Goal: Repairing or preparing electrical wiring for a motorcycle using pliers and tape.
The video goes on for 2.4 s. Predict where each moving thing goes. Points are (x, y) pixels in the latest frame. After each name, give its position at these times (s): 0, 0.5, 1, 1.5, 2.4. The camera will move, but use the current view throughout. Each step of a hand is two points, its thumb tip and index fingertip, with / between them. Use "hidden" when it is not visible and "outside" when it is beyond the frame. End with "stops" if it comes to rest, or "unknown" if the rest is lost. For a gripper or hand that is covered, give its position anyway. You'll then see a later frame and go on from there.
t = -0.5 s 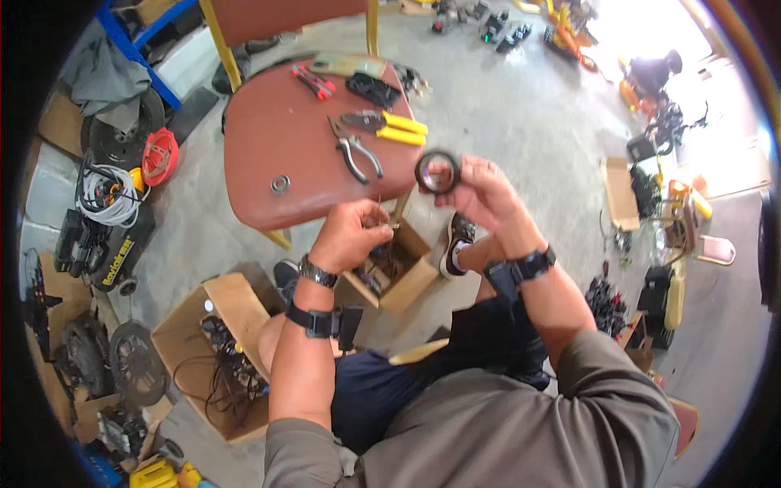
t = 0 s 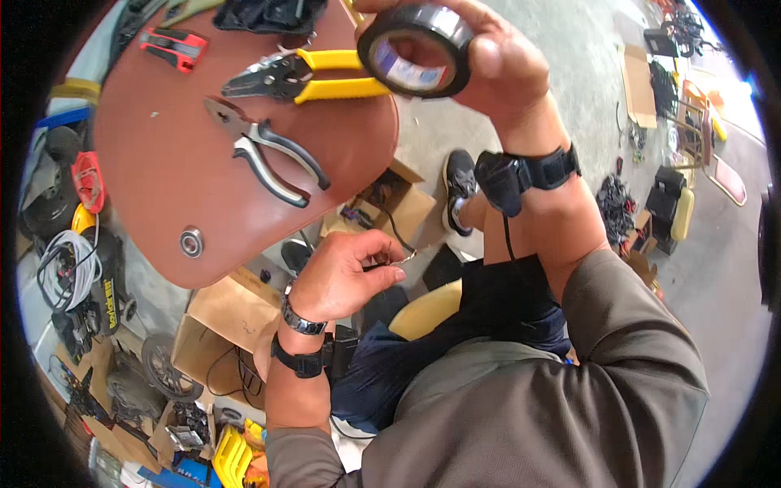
roll of black electrical tape: (415, 51) (478, 87) (476, 131) (456, 167) (477, 278)
thin black wire with spliced end: (400, 259) (411, 239) (392, 203) (394, 192) (376, 247)
left hand: (399, 276)/(401, 262) (409, 252)/(405, 241) (387, 216)/(384, 202) (388, 206)/(385, 191) (370, 263)/(365, 238)
right hand: (481, 48)/outside (567, 108)/(443, 36) (511, 112)/(448, 88) (475, 162)/(431, 129) (522, 329)/(482, 270)

